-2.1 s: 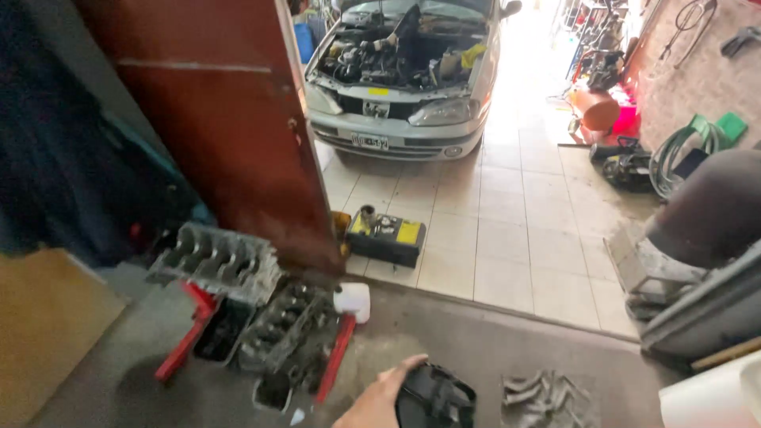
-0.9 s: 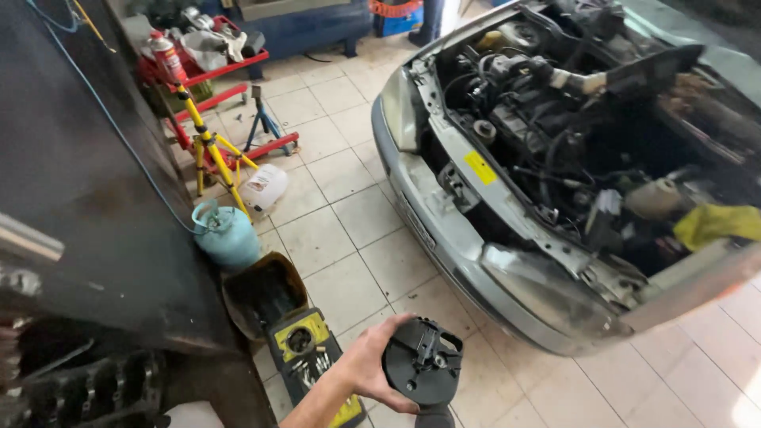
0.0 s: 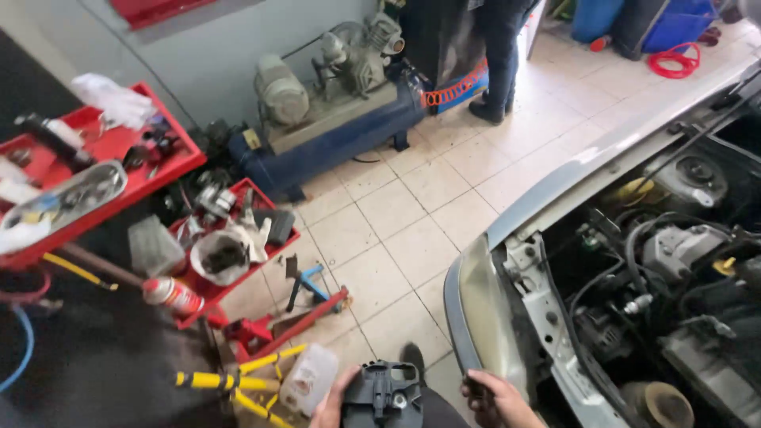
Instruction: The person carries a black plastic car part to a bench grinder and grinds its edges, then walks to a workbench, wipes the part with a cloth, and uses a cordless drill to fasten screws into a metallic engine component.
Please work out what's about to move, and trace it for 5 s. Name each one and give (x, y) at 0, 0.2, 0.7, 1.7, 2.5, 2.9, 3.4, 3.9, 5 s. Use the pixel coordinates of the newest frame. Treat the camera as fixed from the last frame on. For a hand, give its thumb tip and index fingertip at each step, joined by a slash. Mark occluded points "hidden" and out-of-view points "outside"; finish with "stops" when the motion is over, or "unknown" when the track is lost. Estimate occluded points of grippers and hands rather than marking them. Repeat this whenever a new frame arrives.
round black plastic car part: (383, 398) (359, 284) (498, 123) outside outside outside outside outside outside
left hand: (359, 404)/(354, 370) (340, 290)/(335, 265) unknown
right hand: (471, 371)/(471, 383) (443, 229)/(442, 239) (499, 82)/(492, 88) outside outside outside outside outside outside

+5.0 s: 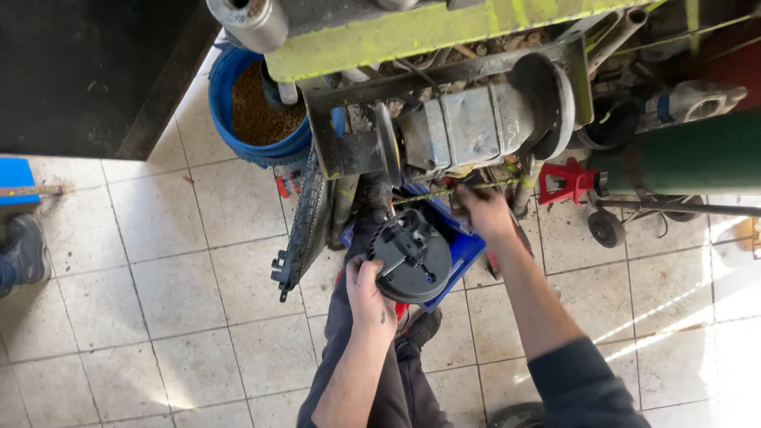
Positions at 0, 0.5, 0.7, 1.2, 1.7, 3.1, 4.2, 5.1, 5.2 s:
round black plastic car part: (410, 257) (405, 256) (396, 231) (390, 213) (390, 213) (383, 219) (388, 213) (391, 205) (389, 205)
left hand: (376, 261)/(373, 253) (364, 224)/(359, 216) (360, 207)/(361, 201) (349, 192)/(352, 186) (357, 191)/(370, 188) (352, 191)/(365, 188) (353, 184)/(360, 177) (360, 187)/(373, 183) (360, 186)/(373, 183)
right hand: (462, 189)/(456, 191) (441, 228)/(428, 226) (434, 208)/(421, 208) (432, 191)/(419, 194) (434, 198)/(429, 197) (428, 211)/(424, 200) (431, 215)/(425, 200) (436, 198)/(432, 192) (434, 198)/(431, 192)

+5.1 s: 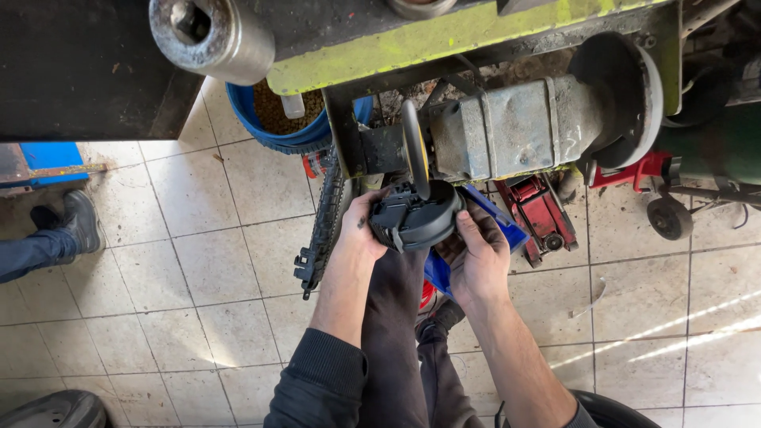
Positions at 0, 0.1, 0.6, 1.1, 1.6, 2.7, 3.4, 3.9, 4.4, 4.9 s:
round black plastic car part: (415, 215) (413, 215) (398, 218) (395, 229) (396, 223) (408, 225) (408, 225) (406, 223) (412, 226) (402, 229)
left hand: (382, 189)/(396, 186) (382, 189)/(397, 185) (369, 193)/(381, 189) (371, 217)/(387, 209) (372, 218)/(389, 209) (383, 214)/(405, 207) (380, 215)/(395, 202) (376, 215)/(390, 204) (384, 212)/(400, 206) (371, 216)/(387, 206)
right hand: (466, 214)/(463, 205) (465, 214)/(462, 205) (447, 214)/(446, 204) (413, 238)/(425, 208) (410, 230)/(418, 205) (419, 236)/(426, 213) (424, 231)/(429, 208) (425, 226)/(428, 204) (434, 227)/(438, 208) (419, 235)/(423, 212)

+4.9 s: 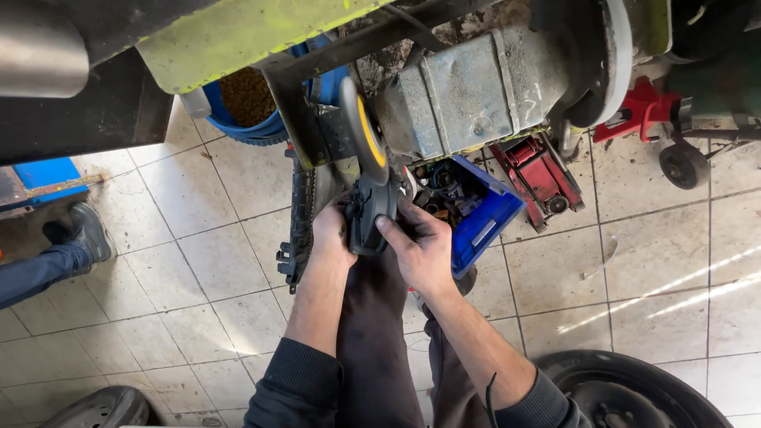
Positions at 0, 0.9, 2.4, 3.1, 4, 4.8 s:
round black plastic car part: (372, 214) (374, 212) (378, 241) (380, 236) (388, 227) (379, 220)
left hand: (344, 202)/(360, 189) (342, 207)/(352, 192) (342, 210)/(346, 197) (355, 221)/(364, 202) (365, 204)/(383, 202) (344, 198)/(352, 185)
right hand: (382, 221)/(386, 195) (387, 215)/(392, 191) (421, 247)/(399, 263) (392, 253)/(386, 235) (378, 245)/(384, 209) (384, 249)/(392, 211)

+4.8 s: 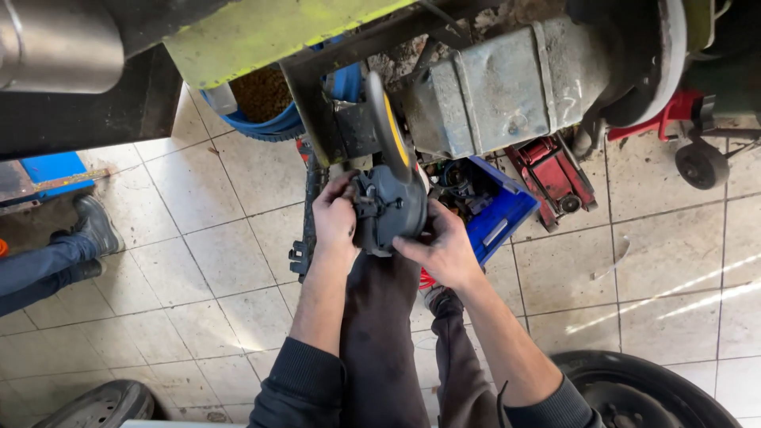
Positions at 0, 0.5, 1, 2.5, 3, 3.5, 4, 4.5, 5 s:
round black plastic car part: (389, 210) (387, 201) (394, 204) (400, 199) (396, 198) (383, 205) (388, 204) (399, 202) (399, 202)
left hand: (352, 187)/(360, 173) (347, 176)/(343, 163) (351, 169)/(357, 158) (372, 169)/(389, 168) (371, 169)/(385, 168) (347, 168)/(355, 160) (349, 167)/(350, 159) (359, 161)/(361, 157) (359, 168)/(367, 163)
right hand: (396, 240)/(403, 201) (411, 236)/(426, 175) (418, 230)/(431, 172) (401, 225)/(455, 165) (401, 218)/(452, 161) (394, 243)/(428, 177) (409, 249)/(437, 188) (422, 242)/(445, 186) (414, 229)/(449, 176)

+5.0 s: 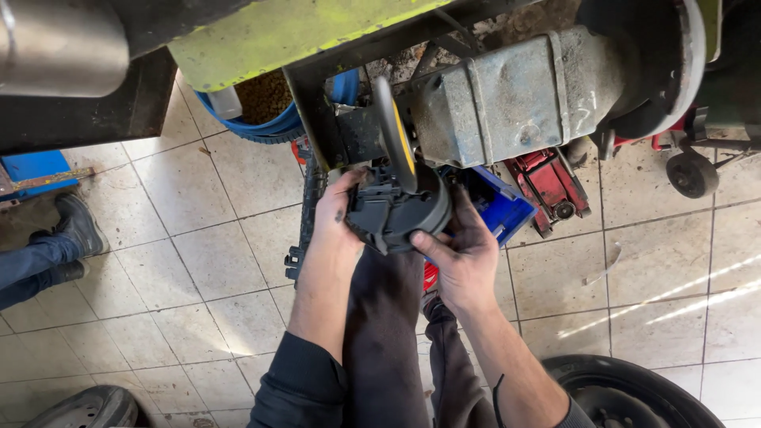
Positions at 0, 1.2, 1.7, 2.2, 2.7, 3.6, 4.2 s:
round black plastic car part: (398, 207) hidden outside outside outside outside outside
left hand: (357, 171)/(365, 166) outside outside outside outside outside outside
right hand: (415, 234)/(450, 181) (445, 165)/(464, 137) outside outside outside outside outside

